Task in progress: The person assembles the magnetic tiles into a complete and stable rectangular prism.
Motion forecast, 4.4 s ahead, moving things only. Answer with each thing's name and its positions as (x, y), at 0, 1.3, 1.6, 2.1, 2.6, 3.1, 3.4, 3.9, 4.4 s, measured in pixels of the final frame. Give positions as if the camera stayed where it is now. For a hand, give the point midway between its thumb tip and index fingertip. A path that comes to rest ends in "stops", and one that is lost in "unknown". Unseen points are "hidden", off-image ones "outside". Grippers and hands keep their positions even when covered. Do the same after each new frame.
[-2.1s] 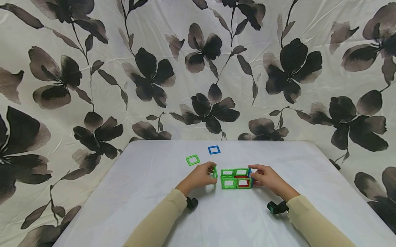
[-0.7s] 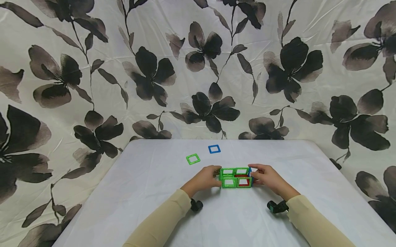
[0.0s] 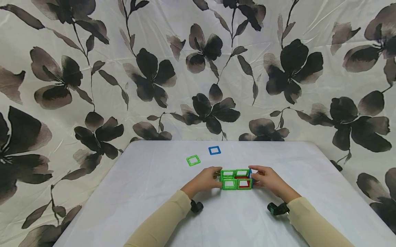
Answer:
green square magnetic tile: (194, 161) (194, 161) (195, 160) (196, 160) (196, 160) (196, 159) (197, 160) (199, 160) (203, 160)
left hand: (217, 175) (201, 162) (198, 160) (193, 159) (191, 159) (190, 160) (191, 161) (193, 160) (198, 160)

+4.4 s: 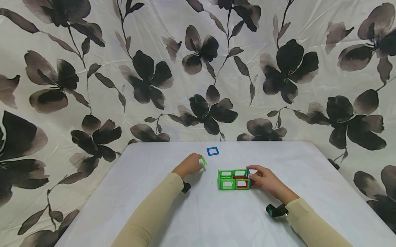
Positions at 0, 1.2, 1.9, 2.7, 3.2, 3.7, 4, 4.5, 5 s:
green square magnetic tile: (201, 161) (216, 161) (229, 168) (238, 173) (242, 175) stops
left hand: (196, 161) (212, 161) (224, 167) (234, 173) (238, 175) stops

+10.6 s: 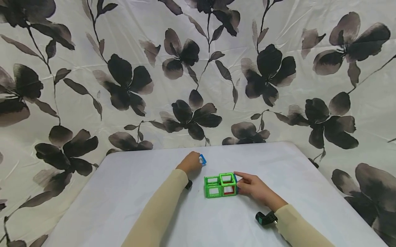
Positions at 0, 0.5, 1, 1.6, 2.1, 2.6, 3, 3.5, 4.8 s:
blue square magnetic tile: (201, 160) (203, 162) (204, 166) (206, 171) (210, 176) (212, 180) stops
left hand: (195, 161) (197, 163) (199, 166) (201, 171) (205, 176) (207, 180) stops

